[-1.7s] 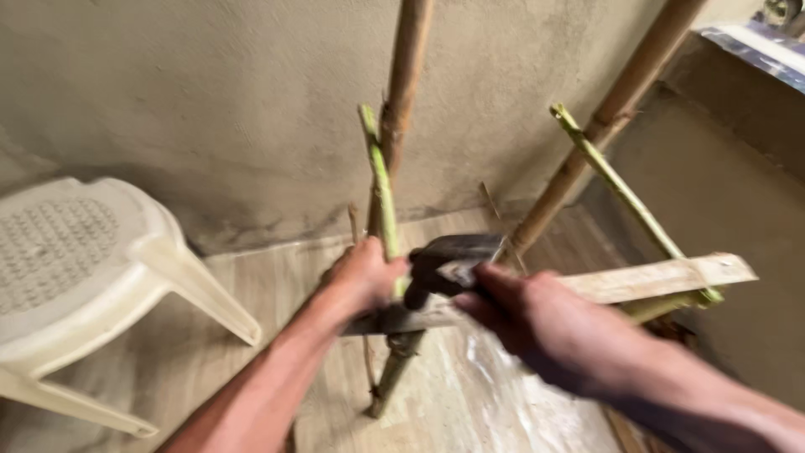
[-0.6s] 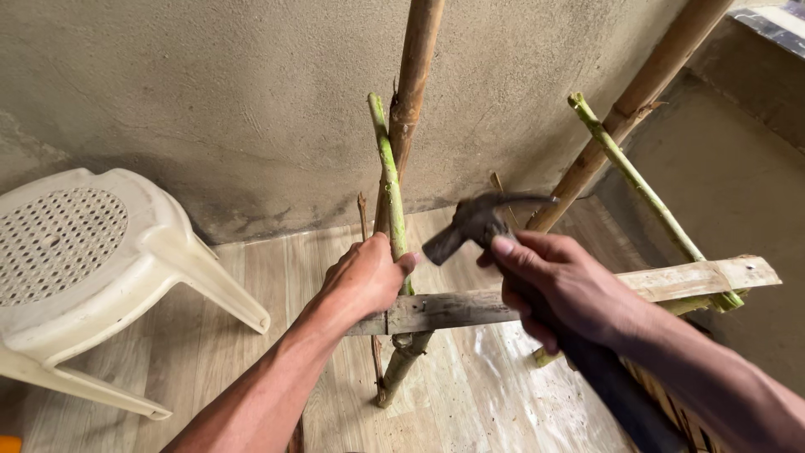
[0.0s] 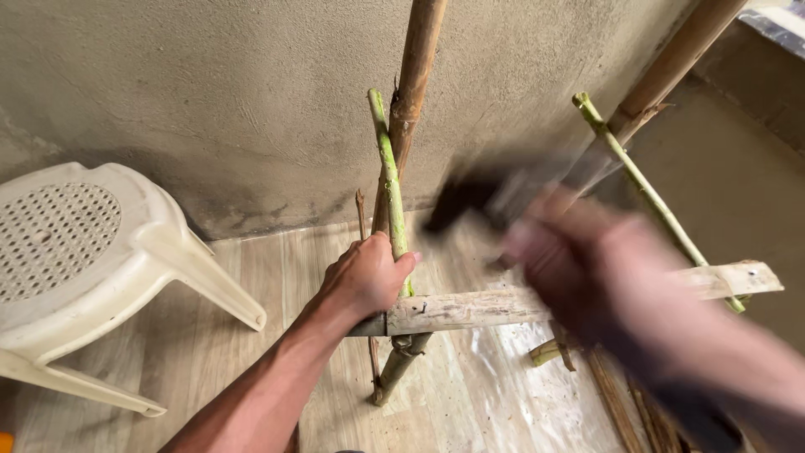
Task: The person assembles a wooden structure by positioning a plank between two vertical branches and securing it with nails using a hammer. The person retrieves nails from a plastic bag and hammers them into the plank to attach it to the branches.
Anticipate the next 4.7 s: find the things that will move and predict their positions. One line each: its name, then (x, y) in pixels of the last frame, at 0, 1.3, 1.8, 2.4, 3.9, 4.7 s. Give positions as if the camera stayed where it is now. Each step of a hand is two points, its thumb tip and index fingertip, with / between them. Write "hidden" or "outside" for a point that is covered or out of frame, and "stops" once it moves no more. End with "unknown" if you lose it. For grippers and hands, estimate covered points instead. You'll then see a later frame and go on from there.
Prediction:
claw hammer: (566, 283) (587, 303) (591, 331) (607, 333) outside outside
left hand: (416, 258)/(389, 285) (423, 259)/(398, 275) (422, 261)/(396, 268) (476, 283)/(448, 262) outside outside
right hand: (529, 229)/(508, 226) (503, 289)/(504, 281) (529, 299)/(535, 317) (555, 274)/(551, 270) outside outside

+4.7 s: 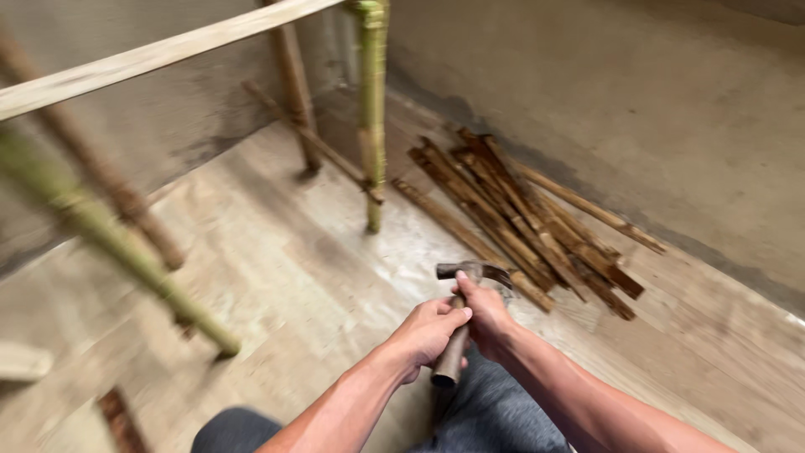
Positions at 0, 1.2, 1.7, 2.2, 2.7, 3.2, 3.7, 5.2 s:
claw hammer: (458, 321) (475, 254) (463, 264) (450, 276) (452, 280) (460, 274) (463, 272) (464, 264)
dark brown bamboo slat: hidden (534, 180) (529, 180) (542, 211) (541, 219) (527, 214) (521, 207) (529, 221)
left hand: (468, 310)/(469, 321) (490, 259)/(481, 267) (478, 269)/(471, 274) (463, 284)/(455, 289) (467, 288)/(458, 294) (474, 281)/(464, 283) (477, 277)/(469, 282) (478, 269)/(470, 276)
right hand: (461, 273)/(450, 290) (565, 262)/(569, 254) (558, 250)/(564, 251) (554, 265)/(548, 279) (558, 270)/(553, 297) (541, 290)/(560, 287) (544, 259)/(553, 264) (604, 243)/(605, 260)

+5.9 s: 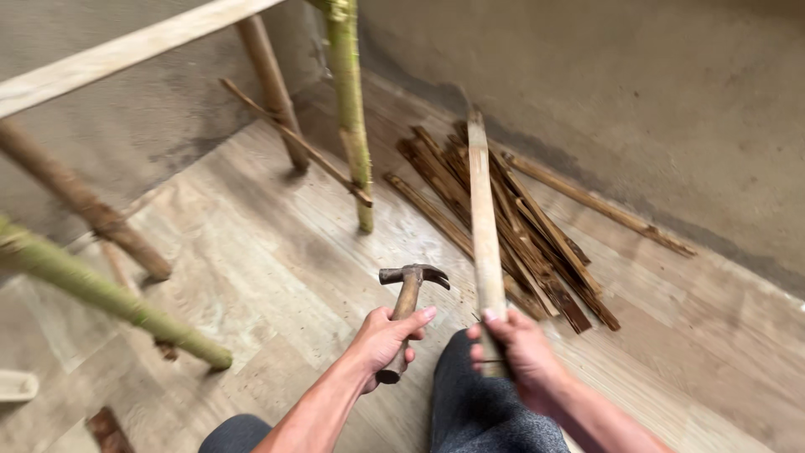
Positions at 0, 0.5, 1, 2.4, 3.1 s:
claw hammer: (402, 315) (346, 333) (326, 376) (329, 394) (379, 293)
pale bamboo slat: (485, 239) (353, 328) (380, 354) (349, 435) (398, 282)
left hand: (431, 311)/(415, 327) (371, 353)/(356, 339) (334, 433)/(332, 379) (349, 421)/(356, 373) (391, 295)/(392, 287)
right hand: (493, 312)/(482, 318) (366, 367)/(362, 372) (407, 309)/(399, 317) (383, 339)/(377, 346) (503, 312)/(501, 312)

